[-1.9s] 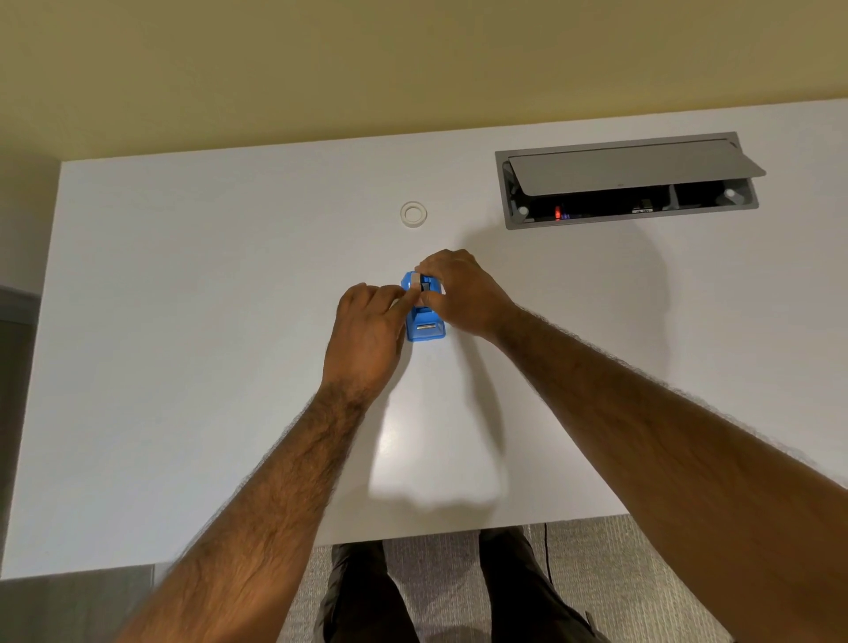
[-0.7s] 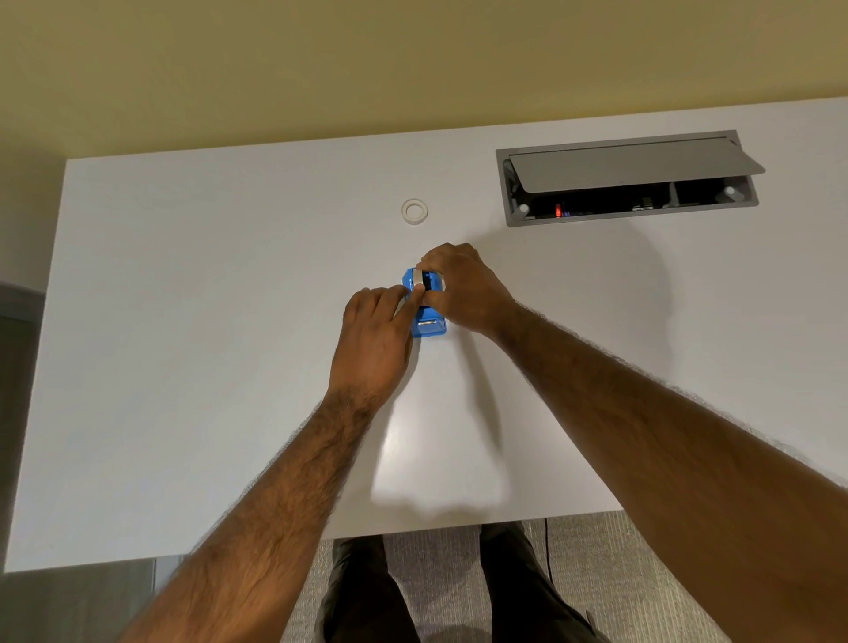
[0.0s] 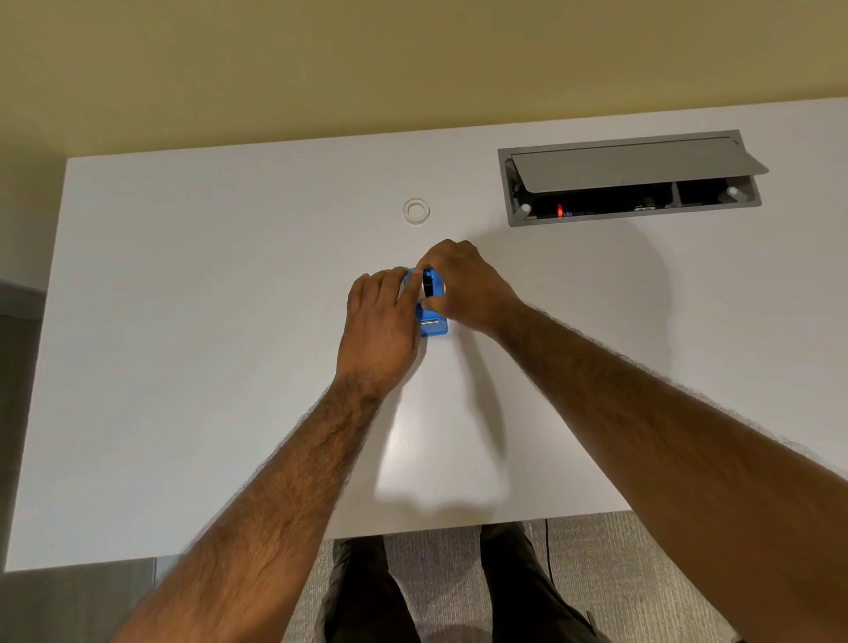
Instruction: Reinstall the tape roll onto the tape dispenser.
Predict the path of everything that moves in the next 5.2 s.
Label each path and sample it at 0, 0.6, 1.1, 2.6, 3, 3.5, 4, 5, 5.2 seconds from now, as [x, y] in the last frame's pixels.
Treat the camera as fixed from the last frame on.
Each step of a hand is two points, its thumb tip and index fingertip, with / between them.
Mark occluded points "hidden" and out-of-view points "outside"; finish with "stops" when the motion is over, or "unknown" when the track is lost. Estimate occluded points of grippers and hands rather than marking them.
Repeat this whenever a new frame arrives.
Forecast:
left hand: [401, 315]/[408, 272] [409, 319]/[410, 276] [401, 331]/[412, 288] [411, 318]/[414, 288] [421, 303]/[412, 275] [420, 293]/[411, 269] stops
right hand: [420, 299]/[425, 278] [421, 296]/[426, 277] [422, 292]/[427, 277] [416, 294]/[430, 282] [423, 293]/[427, 275] [422, 283]/[426, 268] [424, 305]/[434, 295] [428, 261]/[432, 268] [426, 269]/[431, 271]

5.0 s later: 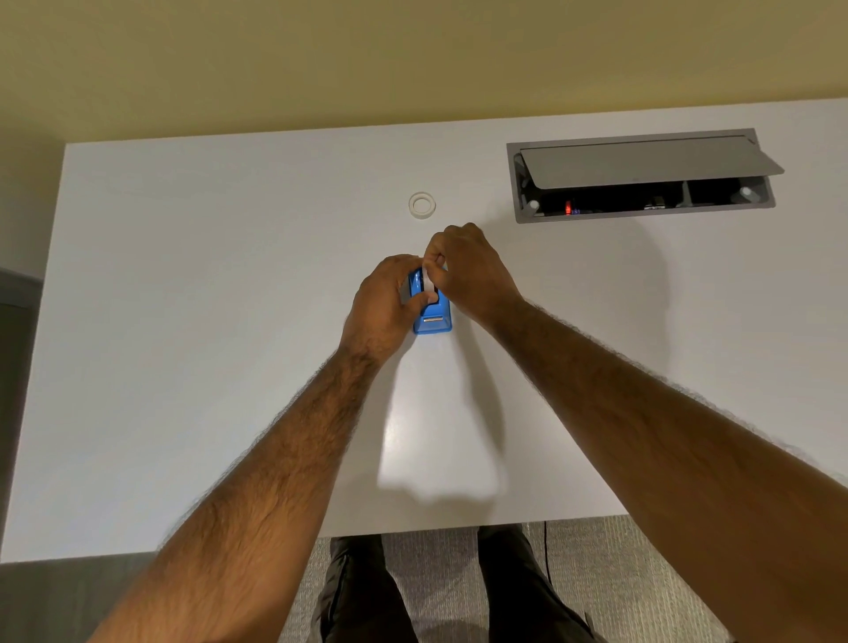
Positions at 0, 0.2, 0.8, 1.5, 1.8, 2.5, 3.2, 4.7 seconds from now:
left hand: [434, 290]/[422, 269] [432, 290]/[424, 269] [432, 287]/[424, 266] [427, 287]/[419, 262] [412, 286]/[418, 268] [411, 275]/[418, 277] [409, 271]/[417, 276] [417, 271]/[422, 279]
right hand: [434, 257]/[437, 264] [432, 266]/[437, 267] [435, 276]/[434, 267] [420, 302]/[430, 266] stops

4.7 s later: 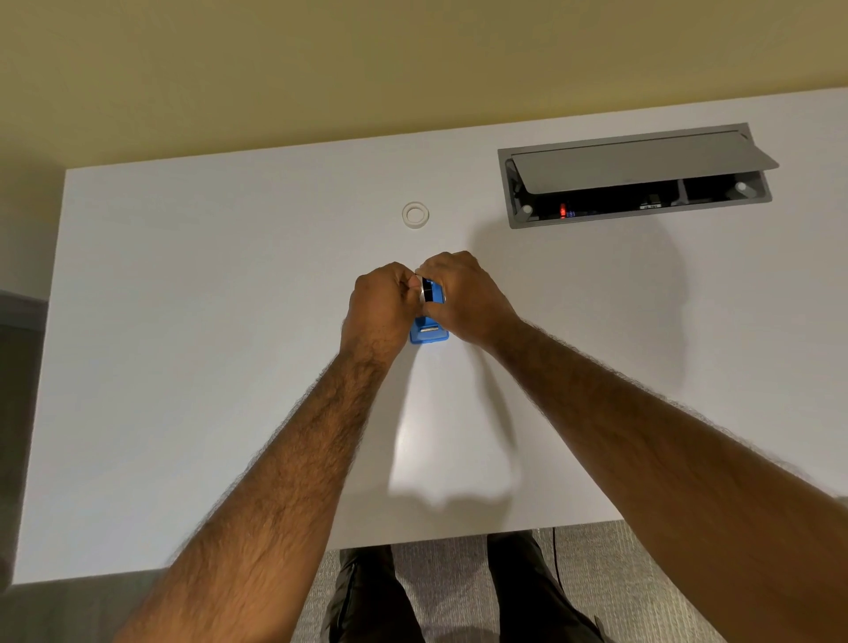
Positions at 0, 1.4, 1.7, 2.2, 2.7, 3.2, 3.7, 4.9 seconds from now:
left hand: [411, 281]/[415, 289] [408, 288]/[412, 293] [408, 294]/[414, 295] [400, 285]/[403, 288] [411, 285]/[406, 290] [403, 275]/[412, 264] [405, 281]/[411, 274] [405, 277]/[414, 275]
right hand: [416, 306]/[421, 283] [421, 303]/[425, 285] [421, 304]/[423, 280] [418, 310]/[424, 286] [422, 303]/[422, 283] [426, 304]/[425, 259] [431, 310]/[433, 313] [425, 290]/[427, 304]

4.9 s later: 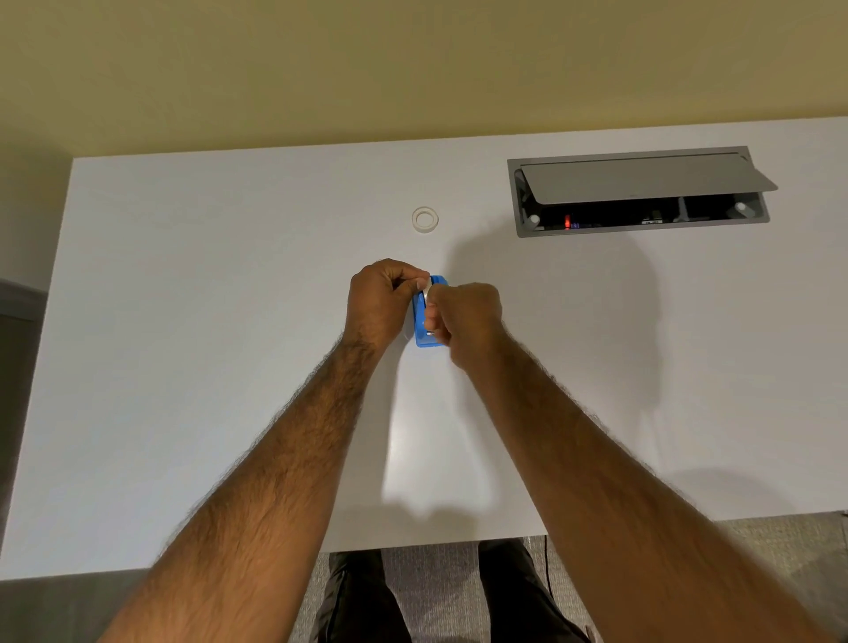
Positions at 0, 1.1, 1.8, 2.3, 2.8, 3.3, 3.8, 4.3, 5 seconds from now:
left hand: [415, 280]/[424, 278] [432, 303]/[423, 278] [434, 306]/[426, 280] [438, 308]/[428, 285] [436, 306]/[427, 285] [431, 316]/[428, 280] [426, 309]/[422, 276] [426, 309]/[419, 275] [417, 302]/[418, 275]
right hand: [435, 294]/[437, 307] [422, 287]/[429, 272] [446, 292]/[451, 294] [430, 284]/[444, 311] [429, 289]/[451, 302] [432, 300]/[435, 311] [433, 322]/[436, 336] [437, 337]/[435, 346] [439, 338]/[436, 346]

